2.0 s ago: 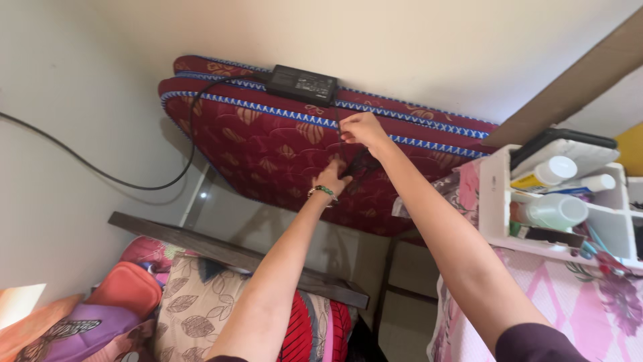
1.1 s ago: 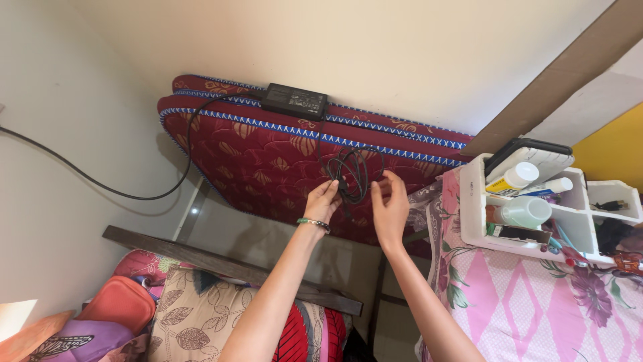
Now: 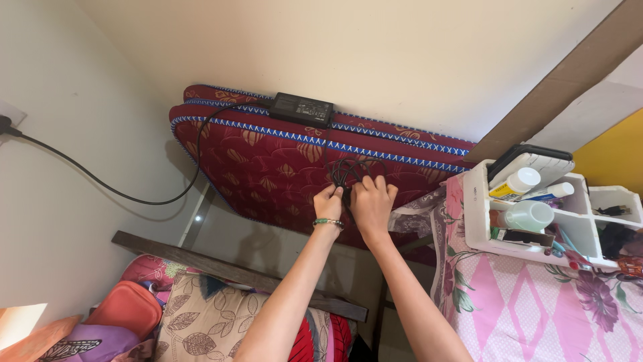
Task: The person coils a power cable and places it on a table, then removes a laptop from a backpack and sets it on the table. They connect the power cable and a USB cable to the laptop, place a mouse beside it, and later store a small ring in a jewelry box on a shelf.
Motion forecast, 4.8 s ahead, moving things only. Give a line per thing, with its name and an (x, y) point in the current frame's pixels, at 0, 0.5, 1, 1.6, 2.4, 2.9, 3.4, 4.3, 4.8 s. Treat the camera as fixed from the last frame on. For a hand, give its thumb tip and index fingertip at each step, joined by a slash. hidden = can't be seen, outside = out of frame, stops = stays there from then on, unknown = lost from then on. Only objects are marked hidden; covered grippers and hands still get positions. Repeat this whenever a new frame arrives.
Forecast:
black laptop power cable: (348, 178) (342, 180) (344, 180) (343, 187) (338, 200) (337, 214) (339, 224) (355, 241) (454, 357)
left hand: (340, 188)/(346, 186) (335, 182)/(338, 180) (341, 186)/(338, 178) (344, 182)/(333, 171) (332, 191)/(328, 202) (332, 210)/(331, 215) (321, 204)/(326, 193) (267, 185)/(267, 182) (394, 263)/(385, 248)
right hand: (355, 186)/(357, 192) (343, 198)/(350, 190) (345, 206)/(354, 198) (343, 206)/(352, 202) (345, 213)/(349, 204) (353, 205)/(355, 203) (358, 243)/(359, 237) outside outside

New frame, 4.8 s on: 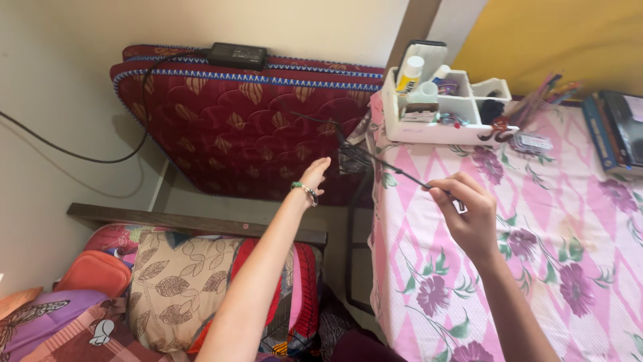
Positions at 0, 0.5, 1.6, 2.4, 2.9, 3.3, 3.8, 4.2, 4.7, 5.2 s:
black laptop power cable: (352, 154) (345, 175) (334, 169) (338, 174) (337, 174) (340, 171) (349, 171) (384, 155) (390, 158) (390, 155)
left hand: (328, 158)/(324, 157) (337, 171)/(341, 158) (332, 174)/(334, 165) (321, 169)/(326, 167) (320, 171)/(326, 174) (330, 169)/(337, 179) (304, 158)/(307, 156) (262, 160)/(266, 158) (357, 155)/(357, 145) (382, 145)/(392, 136)
right hand: (433, 190)/(430, 186) (408, 303)/(403, 292) (343, 164)/(344, 157) (357, 171)/(346, 163) (356, 178)/(352, 160) (354, 179)/(343, 164) (362, 170)/(359, 170) (416, 160)/(411, 154) (414, 172)/(411, 166) (421, 179)/(413, 162)

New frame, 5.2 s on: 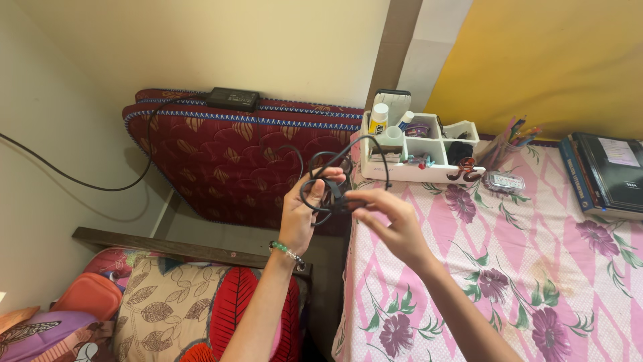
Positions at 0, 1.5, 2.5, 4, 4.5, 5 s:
black laptop power cable: (330, 189) (380, 218) (381, 260) (395, 230) (434, 200) (381, 228)
left hand: (320, 180)/(334, 172) (389, 242)/(383, 238) (393, 284)/(404, 285) (222, 217)/(233, 215) (293, 212)/(301, 214) (288, 220)/(295, 222)
right hand: (358, 213)/(351, 196) (409, 230)/(406, 213) (381, 241)/(346, 235) outside/(637, 303) (424, 227)/(417, 211) (397, 219)/(396, 209)

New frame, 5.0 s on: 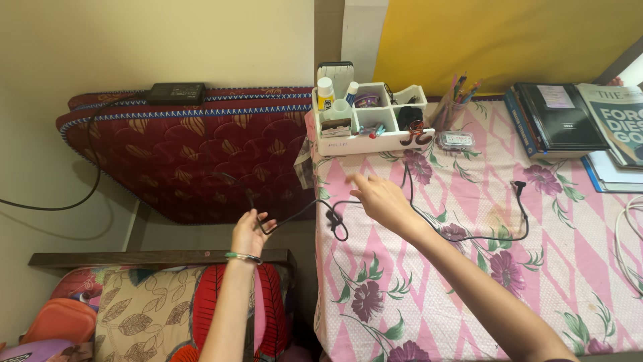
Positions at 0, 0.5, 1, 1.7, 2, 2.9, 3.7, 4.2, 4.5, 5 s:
black laptop power cable: (347, 203) (354, 215) (359, 177) (364, 208) (364, 223) (360, 210) (418, 175) (396, 206) (394, 196) (394, 196)
left hand: (252, 209)/(260, 211) (325, 205)/(329, 206) (295, 207)/(299, 220) (317, 186)/(330, 181) (332, 191)/(335, 187) (352, 206)/(355, 209) (386, 206)/(383, 201) (389, 223)/(382, 200) (408, 246)/(414, 248) outside
right hand: (352, 192)/(351, 182) (347, 229)/(347, 235) (366, 184)/(363, 186) (349, 181)/(357, 179) (375, 187)/(368, 163) (373, 211)/(374, 211) (494, 199)/(494, 196) (463, 263)/(466, 251) (454, 309)/(454, 299) outside

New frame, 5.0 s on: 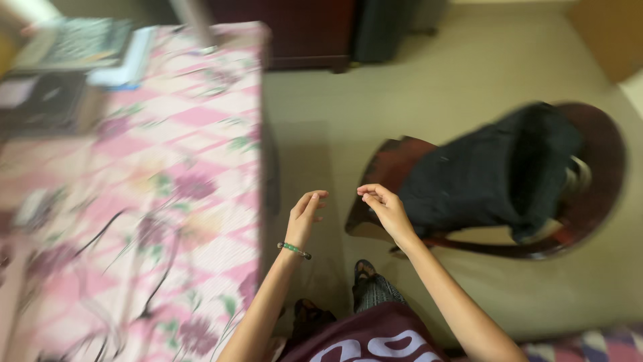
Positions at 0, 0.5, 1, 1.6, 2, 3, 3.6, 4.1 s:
black laptop: hidden hidden (513, 151) (503, 149) (521, 127) (595, 75) (361, 99) (219, 140)
black backpack: (487, 176) (487, 176) (497, 140) (494, 144) (487, 149) (485, 145) (485, 145) hidden
left hand: (315, 194)/(326, 194) (475, 150)/(479, 150) (515, 132)/(519, 133) (475, 144)/(473, 132) (497, 161)/(496, 148) (440, 94)/(464, 107) (278, 131)/(289, 132) (173, 209)/(177, 217)
right hand: (366, 195)/(359, 191) (508, 163)/(508, 154) (497, 166)/(512, 164) (486, 170)/(505, 160) (514, 152)/(527, 137) outside (399, 34)/(397, 49) (203, 56)/(229, 72)

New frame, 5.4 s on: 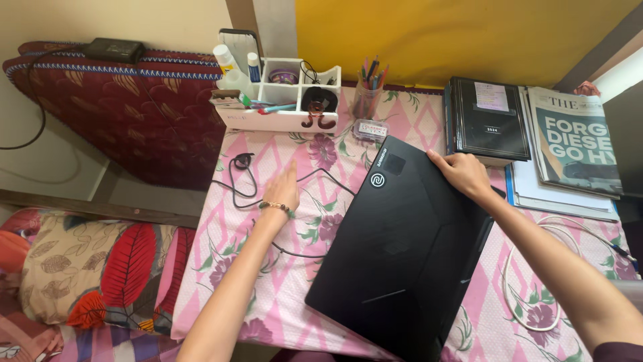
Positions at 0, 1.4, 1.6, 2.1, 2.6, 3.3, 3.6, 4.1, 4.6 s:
black laptop power cable: (251, 201) (215, 208) stops
black laptop: (402, 249) (365, 245) (365, 244) (357, 244) (368, 239) (374, 211) stops
left hand: (294, 185)/(292, 160) (320, 170)/(318, 156) (328, 163)/(325, 147) (354, 165)/(337, 150) (338, 161)/(314, 168) (300, 196)/(285, 212) (297, 196)/(283, 210) (294, 221)/(286, 212) (299, 259)/(280, 219)
right hand: (429, 154)/(441, 170) (364, 146)/(366, 140) (384, 198)/(385, 199) (429, 317)/(423, 323) (466, 265)/(464, 265) (430, 156)/(431, 160) (436, 162)/(445, 159) (445, 165)/(453, 160) (445, 176)/(455, 169)

